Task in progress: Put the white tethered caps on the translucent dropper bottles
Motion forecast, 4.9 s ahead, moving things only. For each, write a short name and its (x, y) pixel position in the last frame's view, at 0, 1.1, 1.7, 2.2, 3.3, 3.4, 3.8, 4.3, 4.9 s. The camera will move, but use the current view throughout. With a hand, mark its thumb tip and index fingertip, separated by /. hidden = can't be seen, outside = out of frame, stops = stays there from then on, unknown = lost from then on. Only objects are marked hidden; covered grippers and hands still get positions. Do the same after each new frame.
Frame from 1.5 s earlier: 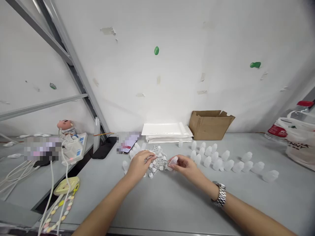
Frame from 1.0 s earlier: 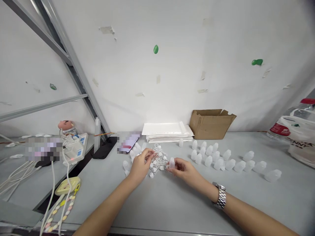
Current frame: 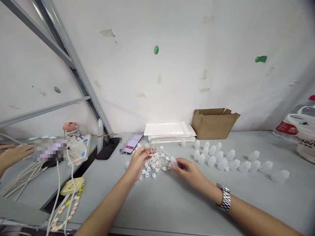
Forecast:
translucent dropper bottle: (174, 162) (171, 168) (175, 162) (177, 158) (174, 159) (175, 160) (177, 159) (177, 160) (182, 164)
white tethered cap: (152, 152) (165, 162) (171, 156) (174, 154) (171, 154) (171, 156) (171, 154) (173, 155) (174, 160)
left hand: (152, 148)/(151, 153) (166, 160)/(163, 163) (174, 155)/(173, 153) (176, 152)/(177, 152) (172, 152)/(175, 152) (172, 152)/(177, 153) (171, 151)/(175, 150) (173, 153)/(178, 154) (174, 158)/(180, 154)
right hand: (172, 166)/(172, 170) (168, 171)/(172, 176) (173, 165)/(174, 169) (178, 162)/(174, 156) (176, 166)/(174, 161) (176, 164)/(175, 163) (176, 161)/(174, 158) (180, 158)/(181, 167) (184, 171)/(182, 160)

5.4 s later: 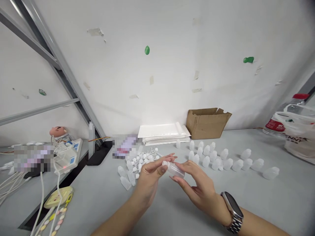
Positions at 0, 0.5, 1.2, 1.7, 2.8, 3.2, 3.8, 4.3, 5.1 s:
translucent dropper bottle: (175, 170) (170, 164) (175, 152) (172, 155) (169, 161) (169, 162) (169, 162) (173, 167) (168, 162)
white tethered cap: (166, 165) (164, 158) (172, 147) (168, 151) (163, 159) (163, 160) (163, 160) (167, 160) (162, 158)
left hand: (167, 164)/(172, 160) (160, 153)/(174, 158) (161, 169)/(159, 163) (163, 168)/(162, 166) (163, 158)/(163, 156) (164, 159)/(162, 154) (164, 159)/(162, 152) (167, 162)/(166, 155) (162, 157)/(160, 152)
right hand: (177, 179)/(174, 168) (175, 162)/(173, 173) (179, 153)/(173, 157) (175, 157)/(172, 164) (173, 165)/(169, 159) (172, 167)/(168, 161) (172, 160)/(171, 165) (174, 158)/(171, 177) (170, 167)/(169, 162)

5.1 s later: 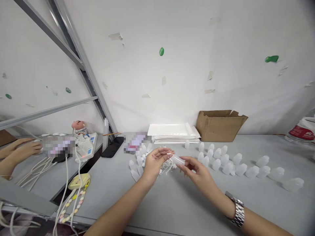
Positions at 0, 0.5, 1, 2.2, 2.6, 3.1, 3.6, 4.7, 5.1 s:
translucent dropper bottle: (178, 161) (178, 161) (177, 162) (189, 152) (185, 155) (181, 159) (181, 160) (180, 159) (178, 161)
white tethered cap: (172, 156) (172, 157) (172, 157) (183, 147) (177, 151) (174, 157) (174, 158) (172, 158) (171, 159)
left hand: (172, 155)/(170, 150) (172, 155)/(168, 150) (172, 156)/(167, 148) (170, 152)/(172, 154) (171, 153)/(169, 151) (172, 158)/(172, 150) (171, 159)/(172, 152) (167, 159)/(168, 142) (168, 154)/(169, 159)
right hand: (179, 165)/(178, 161) (179, 165)/(178, 161) (180, 164)/(177, 169) (191, 154)/(189, 151) (188, 159)/(185, 154) (187, 162)/(183, 157) (187, 161)/(183, 158) (184, 161)/(183, 159) (181, 164)/(178, 159)

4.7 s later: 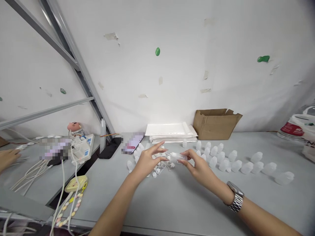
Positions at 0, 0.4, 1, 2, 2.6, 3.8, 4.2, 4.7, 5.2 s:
translucent dropper bottle: (177, 157) (176, 159) (172, 142) stops
translucent dropper bottle: (185, 144) (185, 144) hidden (180, 145) (178, 160) (175, 162) (175, 162) (177, 160) (176, 159)
white tethered cap: (170, 157) (169, 157) hidden (172, 139) stops
white tethered cap: hidden hidden hidden hidden hidden (166, 152) (168, 155) (172, 155) (172, 154)
left hand: (165, 158)/(166, 141) (166, 153)/(167, 158) (158, 148)/(159, 148) (158, 156)/(156, 155) (158, 148)/(158, 149) (167, 150)/(165, 152) (172, 156)/(171, 152) (173, 156)/(175, 154) (173, 155)/(175, 155)
right hand: (182, 159)/(180, 158) (179, 162)/(176, 158) (171, 144)/(173, 144) (181, 147)/(179, 146) (176, 161)/(177, 163) (174, 165)/(177, 170) (175, 165)/(172, 163) (179, 164)/(175, 156) (179, 164)/(174, 155)

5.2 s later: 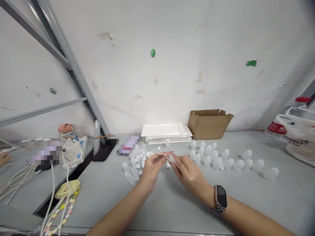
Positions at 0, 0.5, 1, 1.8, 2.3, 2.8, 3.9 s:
right hand: (174, 165)/(170, 156) (174, 164)/(170, 159) (169, 161)/(168, 164) (171, 161)/(170, 165) (175, 158)/(174, 169) (171, 162)/(171, 168) (175, 161)/(174, 167)

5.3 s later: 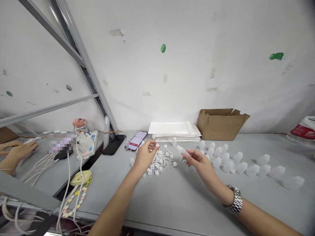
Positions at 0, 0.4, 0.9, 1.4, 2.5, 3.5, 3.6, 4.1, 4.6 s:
translucent dropper bottle: (183, 151) (180, 157) (179, 160) (181, 159) (179, 158) (180, 158) (180, 158) (178, 161) (179, 158)
white tethered cap: (178, 147) (171, 154) (172, 158) (172, 156) (173, 158) stops
left hand: (160, 146)/(158, 145) (170, 154)/(171, 151) (172, 154)/(172, 161) (173, 157)/(172, 158) (169, 159)/(174, 163) (171, 161)/(174, 162) (172, 160)/(175, 162) (175, 158)/(172, 171) (174, 154)/(175, 167)
right hand: (183, 154)/(183, 154) (181, 160)/(180, 155) (182, 164)/(178, 157) (182, 160)/(179, 160) (183, 154)/(181, 157) (185, 152)/(185, 163) (185, 152)/(182, 155) (184, 162)/(180, 159) (188, 160)/(182, 156)

